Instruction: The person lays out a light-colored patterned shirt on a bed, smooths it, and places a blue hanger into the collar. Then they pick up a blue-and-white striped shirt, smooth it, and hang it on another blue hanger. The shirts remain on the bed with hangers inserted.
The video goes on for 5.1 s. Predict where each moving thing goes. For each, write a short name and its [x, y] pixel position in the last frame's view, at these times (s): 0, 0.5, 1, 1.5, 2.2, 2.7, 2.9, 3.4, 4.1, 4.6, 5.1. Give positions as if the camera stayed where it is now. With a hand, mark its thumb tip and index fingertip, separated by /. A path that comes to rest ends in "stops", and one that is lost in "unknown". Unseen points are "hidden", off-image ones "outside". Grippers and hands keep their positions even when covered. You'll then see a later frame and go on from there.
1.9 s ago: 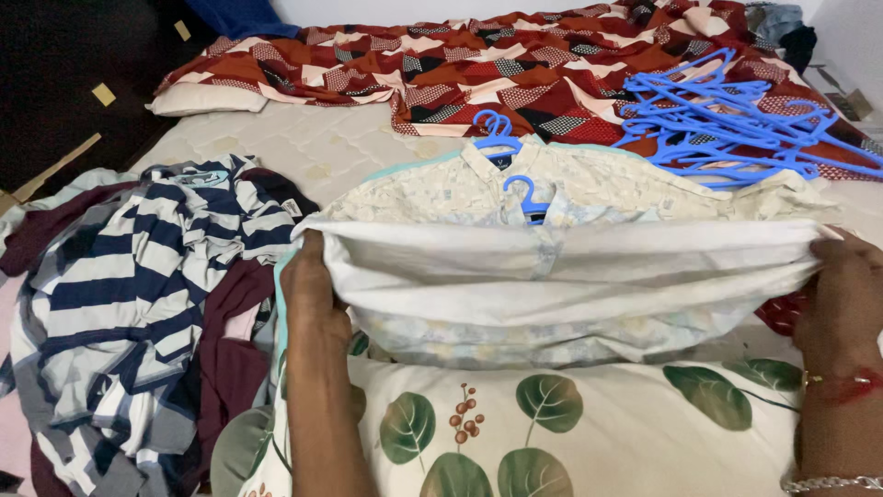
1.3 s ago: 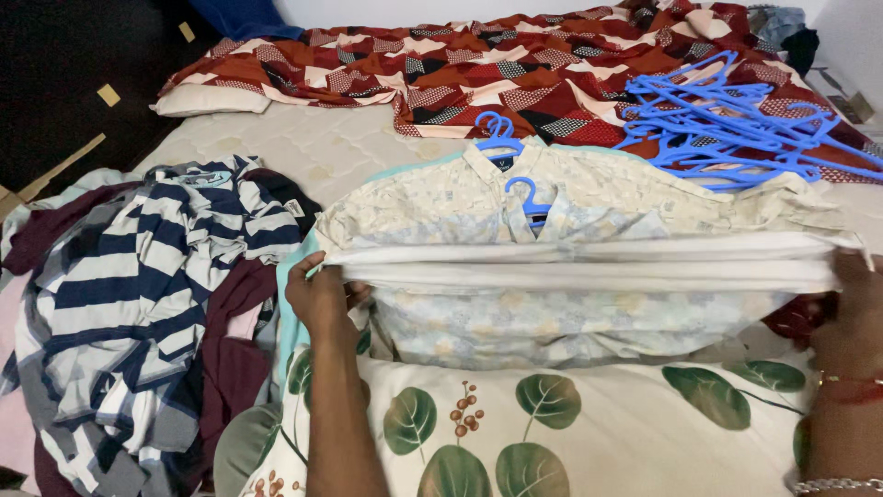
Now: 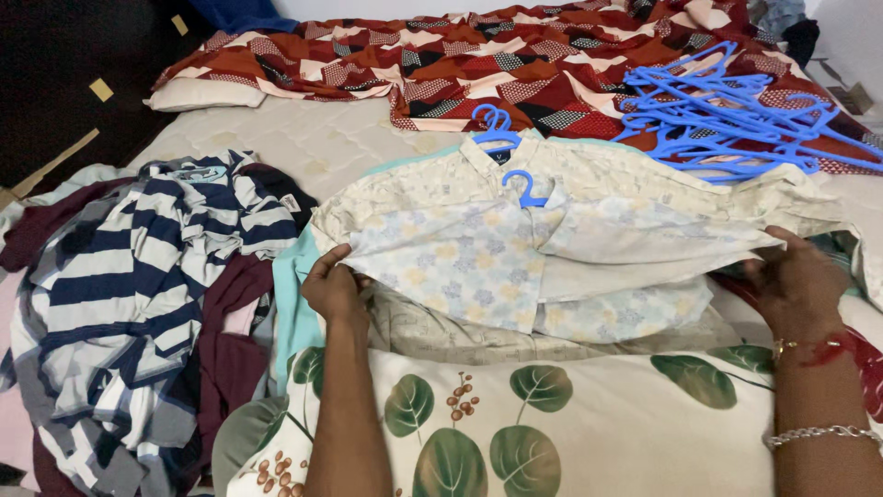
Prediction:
left hand: [345, 275]/[349, 250] [373, 254]/[370, 236] [455, 318]/[442, 269] [456, 307]/[458, 279] [456, 276]/[453, 271] [378, 275]/[367, 290] [382, 268]/[379, 290] [337, 256]/[348, 254] [397, 263]/[368, 225] [385, 274]/[355, 252] [367, 257]/[353, 257]
right hand: [757, 272]/[760, 255] [748, 238]/[744, 232] [641, 295]/[647, 267] [638, 312]/[637, 279] [661, 288]/[668, 278] [707, 299]/[724, 303] [717, 284]/[726, 283] [705, 290]/[714, 289] [796, 245]/[788, 237] [711, 262]/[734, 245] [686, 250]/[718, 229]

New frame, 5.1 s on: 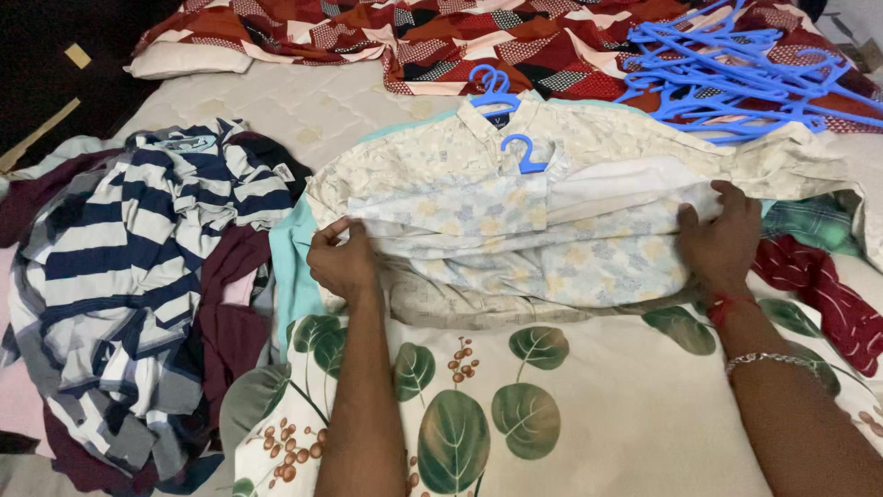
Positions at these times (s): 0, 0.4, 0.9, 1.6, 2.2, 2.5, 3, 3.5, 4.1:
left hand: [358, 225]/[345, 225] [348, 226]/[326, 232] [329, 226]/[328, 213] [353, 243]/[343, 230] [346, 223]/[330, 214] [347, 221]/[329, 212] [350, 219]/[348, 204] [372, 228]/[360, 209] [336, 227]/[328, 228]
right hand: [683, 211]/[716, 188] [677, 218]/[687, 198] [752, 186]/[792, 160] [734, 221]/[744, 215] [544, 241]/[561, 204] [527, 253]/[521, 235] [577, 233]/[573, 216] [617, 210]/[626, 212] [658, 208]/[674, 206]

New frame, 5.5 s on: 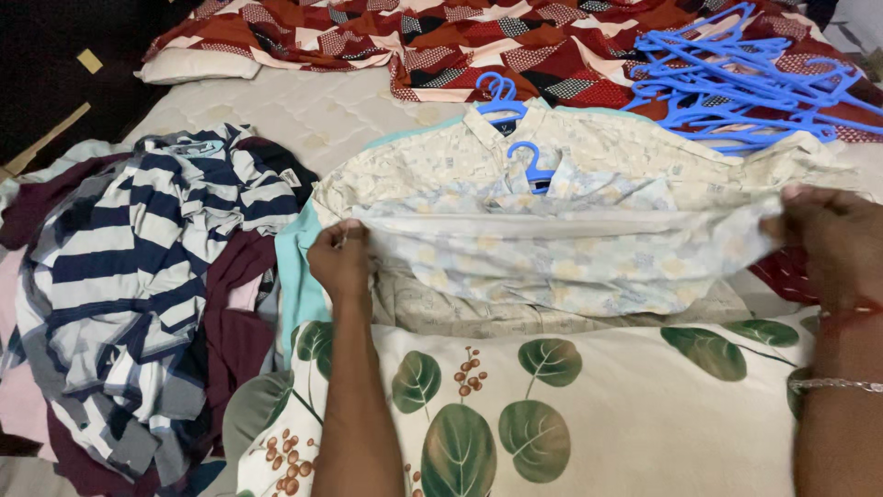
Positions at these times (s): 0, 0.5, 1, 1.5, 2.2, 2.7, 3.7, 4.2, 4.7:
light floral patterned shirt: [549, 243] [561, 241] [553, 276] [544, 262] [544, 270] [527, 273] [553, 254] [571, 234] [567, 235]
blue plastic hanger: [537, 173] [537, 173] [537, 173] [537, 173] [524, 194] [522, 197] [541, 151] [596, 100] [577, 108]
left hand: [357, 227]/[355, 223] [316, 204]/[315, 208] [338, 246]/[309, 222] [449, 295]/[426, 242] [352, 262]/[342, 247] [439, 290]/[391, 225] [441, 225]/[414, 214] [437, 225]/[409, 173] [430, 202]/[415, 186]
right hand: [784, 194]/[780, 200] [849, 183]/[824, 184] [801, 215]/[797, 220] [649, 273]/[660, 240] [718, 232]/[724, 234] [647, 267]/[641, 241] [704, 185]/[703, 172] [754, 162]/[752, 165] [744, 162]/[735, 168]

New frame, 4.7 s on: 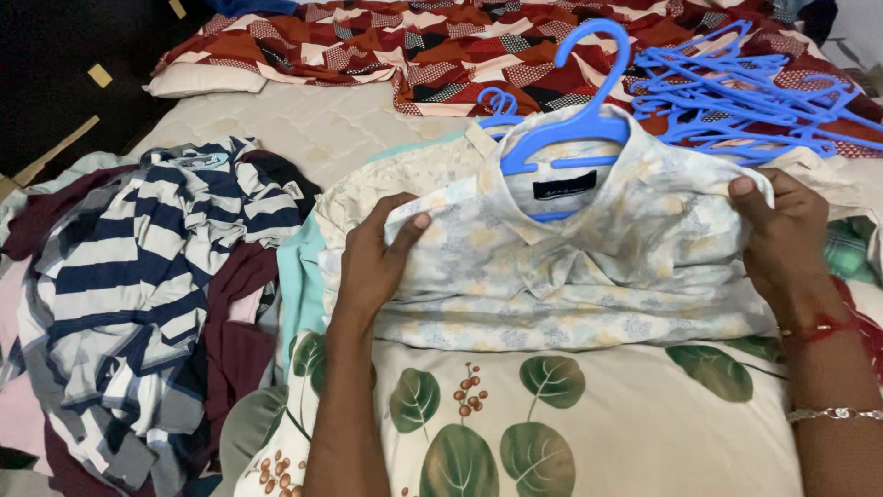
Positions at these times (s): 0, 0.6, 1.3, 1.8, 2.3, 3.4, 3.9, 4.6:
light floral patterned shirt: [563, 251] [550, 260] [537, 266] [542, 267] [549, 264] [538, 256] [518, 214] [512, 219]
blue plastic hanger: [573, 127] [542, 147] [532, 159] [533, 153] [541, 149] [526, 128] [509, 38] [488, 110]
left hand: [426, 218]/[413, 203] [398, 221]/[400, 219] [412, 226]/[394, 205] [413, 227]/[393, 224] [426, 251]/[403, 229] [405, 214]/[383, 206] [389, 123]/[359, 97] [360, 199]/[339, 194]
right hand: [736, 180]/[728, 187] [736, 201]/[738, 192] [668, 206]/[664, 233] [700, 204]/[703, 172] [720, 214]/[717, 215] [676, 184]/[678, 204] [639, 102]/[651, 102] [649, 207]/[664, 204]

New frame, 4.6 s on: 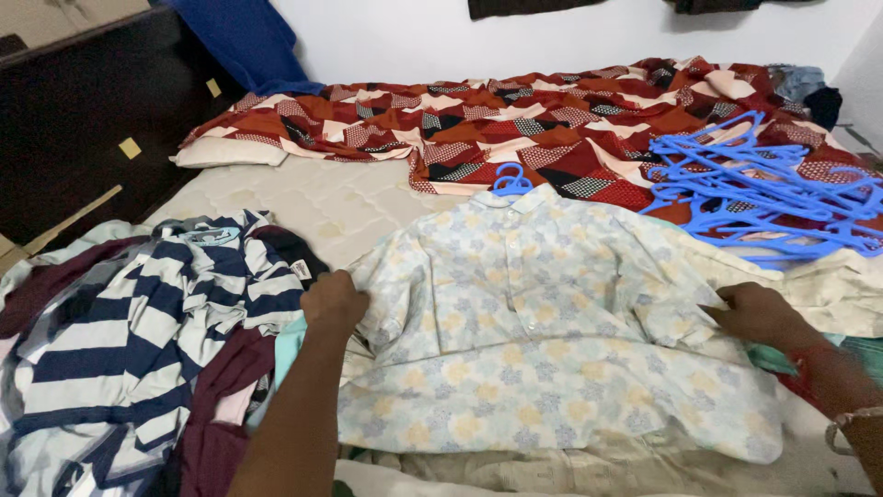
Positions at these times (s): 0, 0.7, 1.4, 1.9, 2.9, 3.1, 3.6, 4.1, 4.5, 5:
light floral patterned shirt: [538, 320] [535, 327] [536, 334] [533, 341] [546, 332] [550, 332] [556, 361] [545, 352] [551, 344] [560, 418]
left hand: [366, 294]/[343, 287] [325, 288]/[311, 294] [394, 330]/[363, 345] [380, 347]/[343, 336] [325, 350]/[324, 349] [312, 350]/[318, 356] [322, 376]/[319, 357] [366, 388]/[356, 371] [119, 435]/[206, 395] [408, 446]/[360, 415]
right hand: [699, 310]/[715, 305] [764, 277]/[772, 273] [711, 322]/[726, 334] [695, 362]/[731, 351] [812, 371]/[829, 375] [855, 354]/[851, 348] [873, 355]/outside [775, 426]/[788, 418] outside/[876, 352] [792, 470]/[825, 466]

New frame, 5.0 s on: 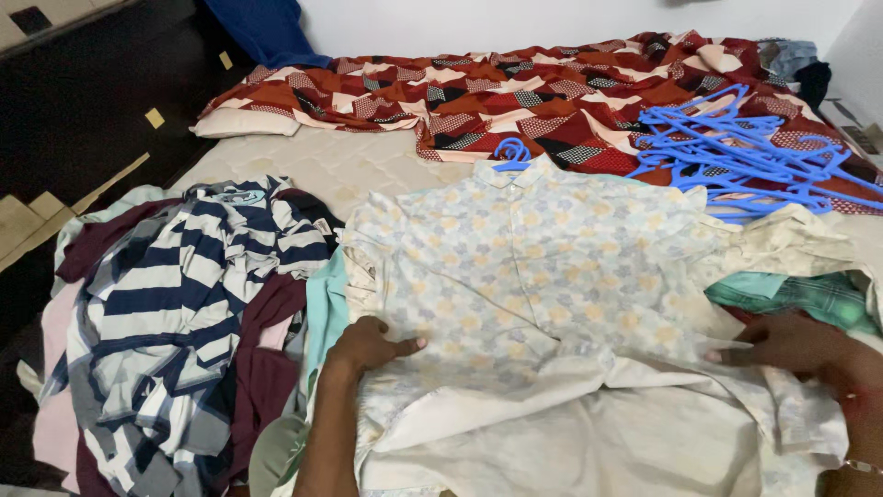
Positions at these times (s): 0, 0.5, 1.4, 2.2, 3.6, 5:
light floral patterned shirt: [541, 324] [555, 314] [536, 276] [533, 269] stops
left hand: [421, 347]/[380, 330] [392, 289]/[387, 273] [445, 371]/[444, 331] [411, 295]/[375, 255] [633, 331]/[619, 213] [565, 278]/[530, 155]
right hand: [719, 360]/[747, 360] [767, 278]/[776, 264] [681, 367]/[678, 334] [665, 312]/[697, 250] [729, 287]/[741, 292] [658, 289]/[694, 245]

